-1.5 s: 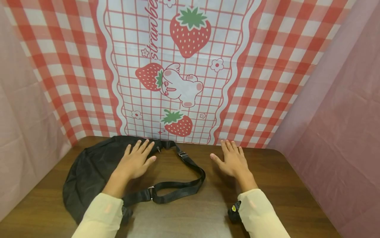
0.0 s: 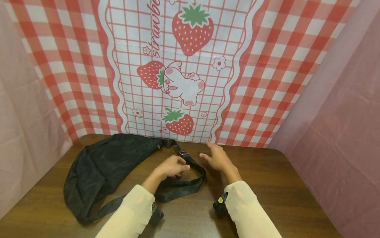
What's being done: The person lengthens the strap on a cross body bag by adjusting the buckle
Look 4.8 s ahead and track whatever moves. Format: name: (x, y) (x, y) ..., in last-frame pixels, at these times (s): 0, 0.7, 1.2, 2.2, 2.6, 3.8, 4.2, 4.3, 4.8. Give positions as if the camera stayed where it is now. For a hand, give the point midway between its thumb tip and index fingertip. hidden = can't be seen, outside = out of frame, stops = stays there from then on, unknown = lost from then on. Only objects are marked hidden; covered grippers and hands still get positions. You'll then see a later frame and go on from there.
left hand: (192, 165) (195, 161) (191, 159) (191, 157) (187, 155) (175, 140) stops
right hand: (206, 147) (202, 149) (199, 148) (192, 146) (192, 146) (181, 138) (182, 138) (182, 137) (180, 140)

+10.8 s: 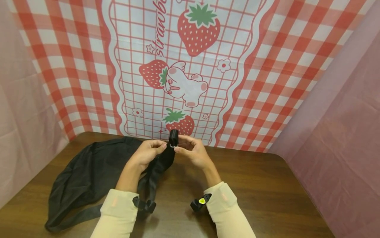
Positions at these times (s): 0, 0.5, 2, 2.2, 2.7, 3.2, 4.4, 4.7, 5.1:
left hand: (172, 145) (172, 145) (175, 140) (175, 141) (172, 138) (170, 136) (168, 133) stops

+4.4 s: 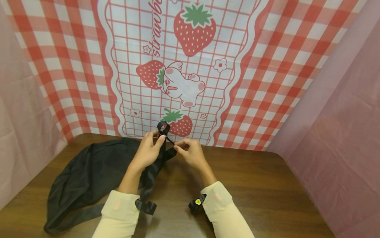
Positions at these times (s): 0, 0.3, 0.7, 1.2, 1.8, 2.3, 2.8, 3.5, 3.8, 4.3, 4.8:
left hand: (166, 133) (166, 132) (166, 132) (163, 131) (164, 131) (164, 130) (165, 131) (169, 133) (171, 133) (176, 136) (180, 138)
right hand: (178, 146) (179, 146) (181, 148) (183, 151) (185, 156) (187, 159) (184, 156) (180, 143) stops

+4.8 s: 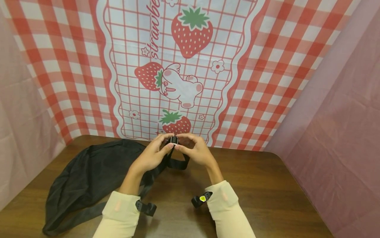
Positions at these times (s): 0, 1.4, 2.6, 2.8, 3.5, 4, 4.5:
left hand: (178, 138) (173, 146) (170, 150) (171, 149) (169, 149) (170, 146) (167, 151)

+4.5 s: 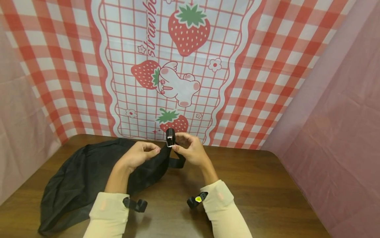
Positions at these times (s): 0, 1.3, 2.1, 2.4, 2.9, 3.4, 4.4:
left hand: (164, 150) (166, 144) (168, 143) (168, 142) (166, 138) stops
right hand: (176, 141) (172, 144) (173, 143) (173, 143) (173, 145) (173, 145) (178, 153)

